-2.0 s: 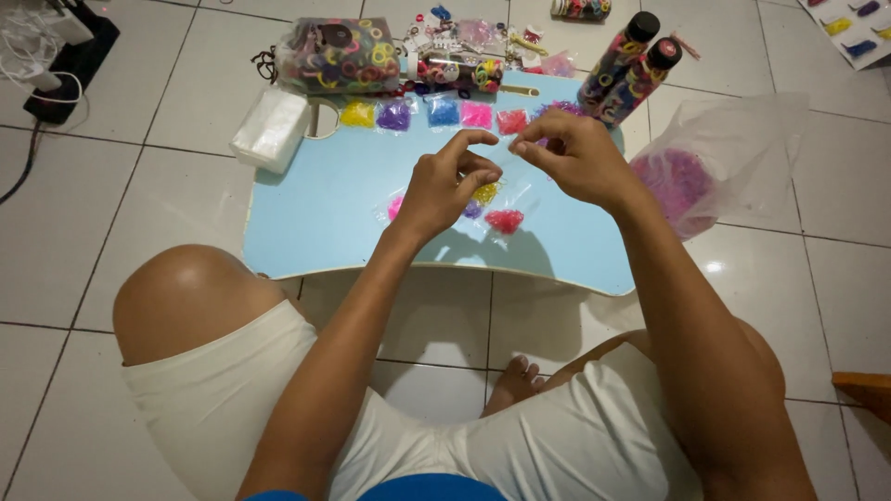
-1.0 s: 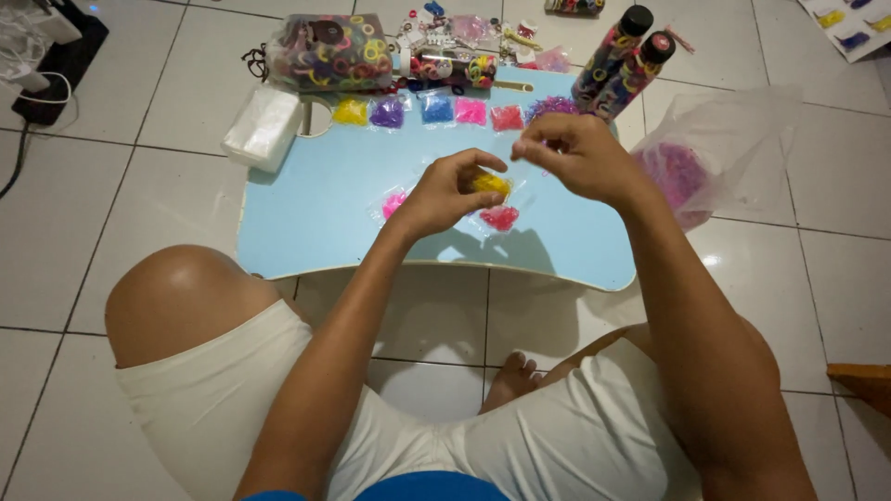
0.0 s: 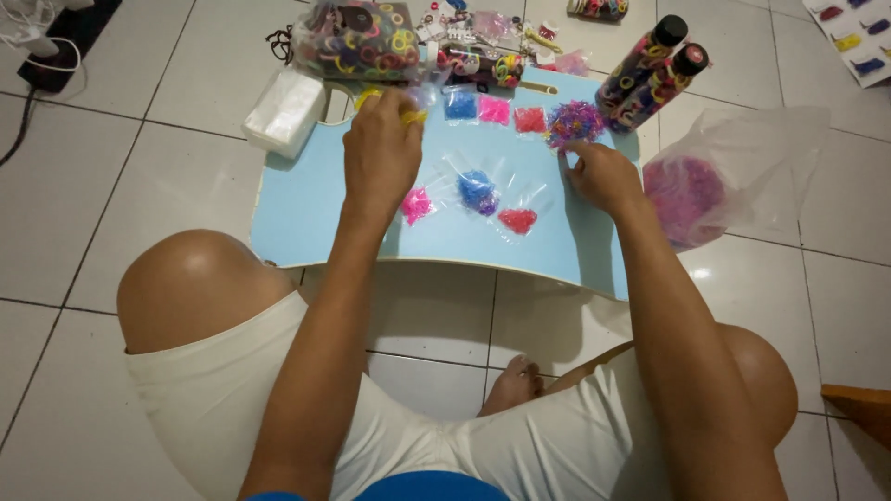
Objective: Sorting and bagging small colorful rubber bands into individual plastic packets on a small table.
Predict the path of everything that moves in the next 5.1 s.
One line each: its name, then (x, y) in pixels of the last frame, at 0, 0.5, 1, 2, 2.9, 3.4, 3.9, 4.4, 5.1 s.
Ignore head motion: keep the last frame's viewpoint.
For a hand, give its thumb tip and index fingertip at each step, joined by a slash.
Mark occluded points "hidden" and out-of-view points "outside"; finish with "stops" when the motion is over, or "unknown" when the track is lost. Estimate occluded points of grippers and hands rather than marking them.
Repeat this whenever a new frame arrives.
clear packet of yellow rubber bands: (411, 117) (379, 143) (354, 164) stops
clear packet of purple rubber bands: (486, 203) (486, 203) (486, 203) (486, 203) (486, 203) (486, 203) (486, 203) (486, 184) (496, 166)
left hand: (416, 123)/(412, 108) (363, 171)/(360, 157) (393, 155)/(397, 113) (510, 224)/(512, 203) (439, 180)/(437, 153) (485, 200)/(450, 152) (456, 197)/(468, 172) (484, 191)/(477, 170) (516, 177)/(507, 167)
right hand: (577, 169)/(562, 151) (578, 179)/(572, 172) (580, 185)/(577, 180) (592, 177)/(577, 164) (569, 169)/(576, 175) (568, 171)/(573, 176) (543, 174)/(550, 177) (542, 177)/(541, 180) (550, 156)/(557, 152)

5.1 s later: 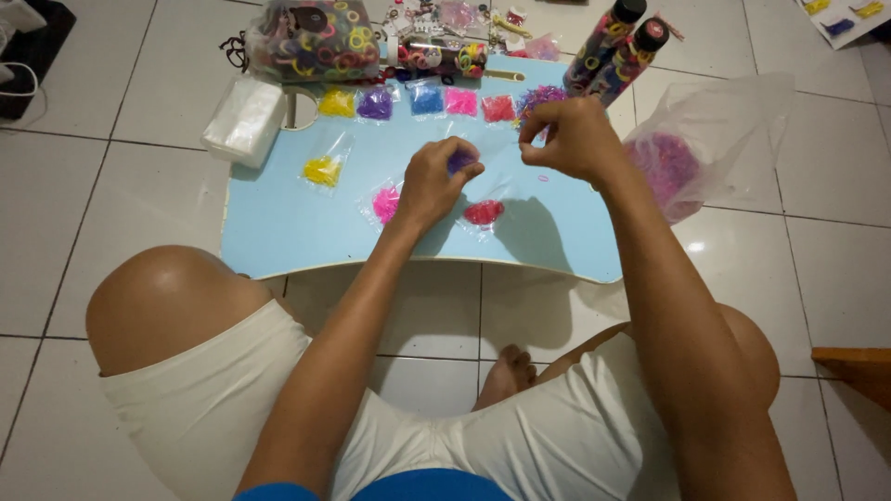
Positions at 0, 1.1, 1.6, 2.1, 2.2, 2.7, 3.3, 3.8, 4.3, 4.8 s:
clear packet of purple rubber bands: (462, 160) (484, 180) (522, 166) (507, 172) (494, 170) (474, 167) (458, 170) (462, 190) stops
clear packet of pink rubber bands: (386, 205) (386, 205) (386, 205) (386, 205) (386, 205) (386, 205) (386, 205) (392, 202) (400, 177) (471, 157)
left hand: (485, 169)/(476, 159) (500, 189)/(502, 165) (486, 198)/(471, 151) (472, 191)/(494, 144) (488, 187)/(498, 142) (476, 181)/(471, 154) (456, 190)/(445, 172) (369, 210)/(366, 191) (396, 188)/(379, 173) (475, 172)/(467, 144)
right hand: (517, 146)/(523, 141) (514, 139)/(516, 142) (536, 145)/(535, 146) (525, 147)/(521, 151) (518, 148)/(516, 148) (550, 176)/(545, 171) (549, 173)/(555, 169) (542, 170)/(548, 165) (522, 146)/(519, 139) (515, 118)/(518, 120)

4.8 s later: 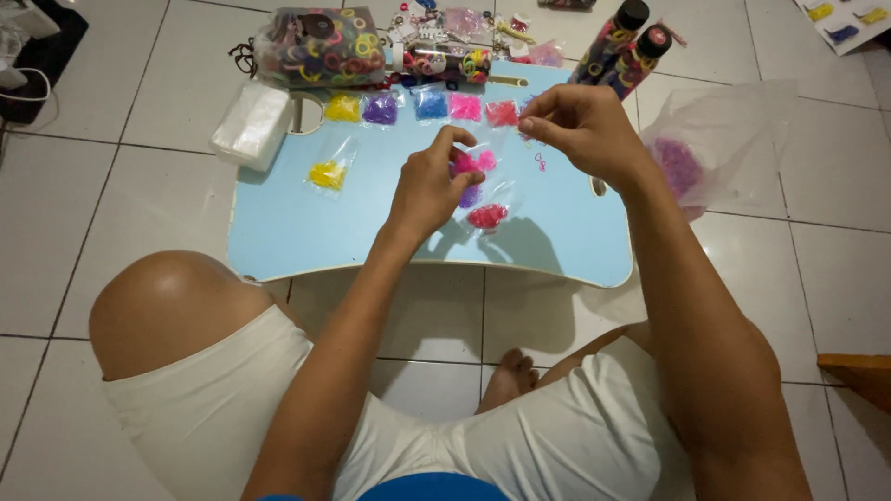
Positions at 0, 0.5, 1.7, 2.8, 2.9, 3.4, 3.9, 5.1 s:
clear packet of pink rubber bands: (475, 163) (491, 174) (474, 155) (473, 156) (473, 158) (479, 172) (499, 185) (518, 182)
left hand: (479, 177)/(471, 149) (494, 189)/(491, 158) (490, 168)/(474, 135) (488, 169)/(476, 134) (489, 171)/(475, 136) (491, 186)/(482, 153) (503, 204)/(502, 161) (517, 212)/(514, 147)
right hand: (519, 124)/(522, 126) (516, 141)/(516, 142) (549, 169)/(548, 158) (545, 183)/(540, 177) (545, 183)/(542, 176) (535, 132)/(537, 125) (533, 153)/(521, 149) (536, 162)/(535, 164)

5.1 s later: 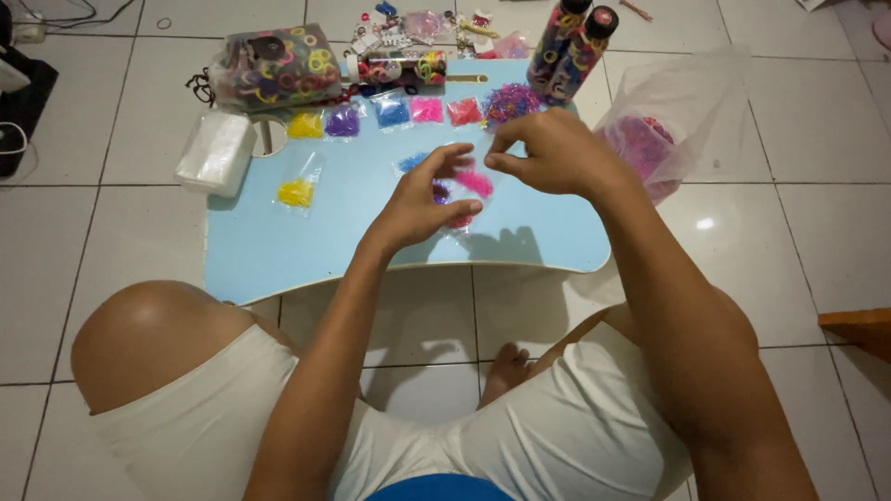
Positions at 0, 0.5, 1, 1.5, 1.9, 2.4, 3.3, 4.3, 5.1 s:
clear packet of pink rubber bands: (473, 181) (427, 157) (392, 168) (377, 192) (365, 209) stops
clear packet of red rubber bands: (461, 218) (461, 218) (461, 218) (461, 218) (461, 218) (461, 217) (464, 215) (513, 192) (525, 201)
left hand: (481, 210)/(471, 146) (444, 165)/(433, 133) (420, 164)/(402, 152) (403, 192)/(394, 160) (456, 232)/(447, 192) (456, 233)/(447, 197) (459, 233)/(448, 202) (427, 208)/(410, 173) (457, 216)/(430, 170)
right hand: (492, 159)/(493, 161) (522, 156)/(519, 152) (510, 165)/(517, 165) (493, 176)/(486, 167) (482, 189)/(477, 183) (527, 154)/(518, 150) (481, 184)/(482, 189) (533, 161)/(538, 159) (548, 169)/(555, 170)

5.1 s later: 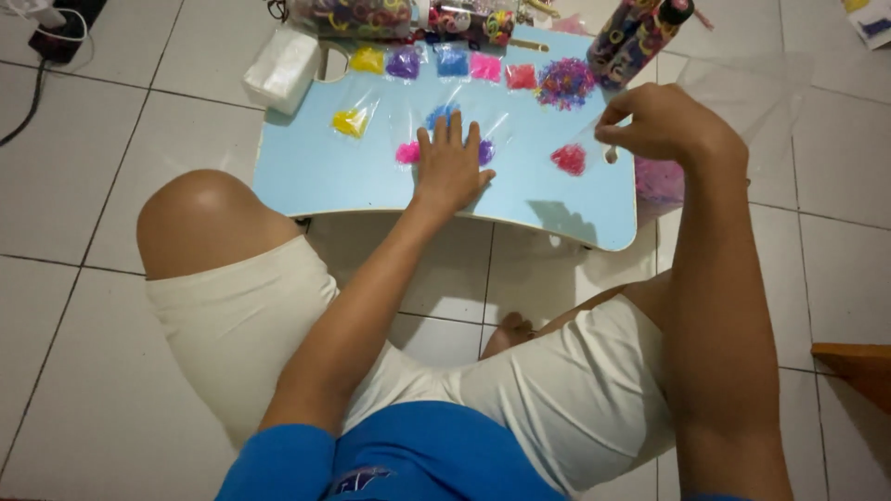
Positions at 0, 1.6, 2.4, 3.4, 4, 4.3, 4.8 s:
clear packet of red rubber bands: (569, 159) (517, 141) (523, 142) (521, 137) stops
left hand: (495, 171)/(477, 123) (526, 154)/(528, 119) stops
right hand: (600, 129)/(604, 134) (694, 135)/(700, 123) (575, 120)/(597, 90) (573, 143)/(575, 124) (569, 141)/(559, 133) (566, 140)/(559, 132) (560, 142)/(553, 140)

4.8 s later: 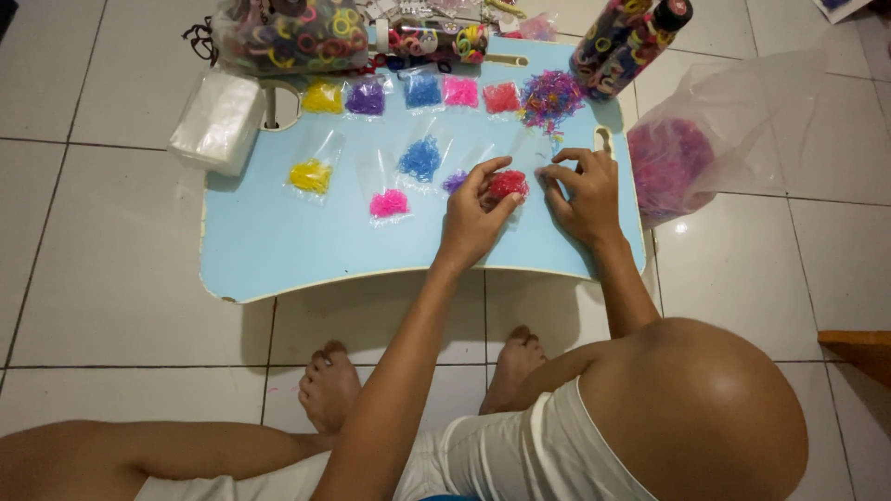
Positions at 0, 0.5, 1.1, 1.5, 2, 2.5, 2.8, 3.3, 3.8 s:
clear packet of pink rubber bands: (388, 202) (388, 202) (388, 202) (394, 195) (385, 179) (523, 207) (528, 207) (514, 198) (502, 192)
clear packet of red rubber bands: (507, 184) (505, 185) (515, 209) stops
left hand: (523, 199)/(507, 158) (523, 197)/(508, 161) (503, 192)/(477, 170) (408, 193)/(355, 186) (393, 182)/(366, 158) (529, 212)/(528, 175) (530, 216)/(535, 179) (525, 209)/(517, 166) (519, 196)/(495, 158)
right hand: (548, 176)/(541, 174) (549, 175)/(552, 175) (546, 170)/(549, 173) (556, 165)/(555, 170) (555, 165)/(556, 169) (596, 167)/(588, 172) (581, 176)/(574, 180) (602, 166)/(595, 161) (561, 182)/(558, 183)

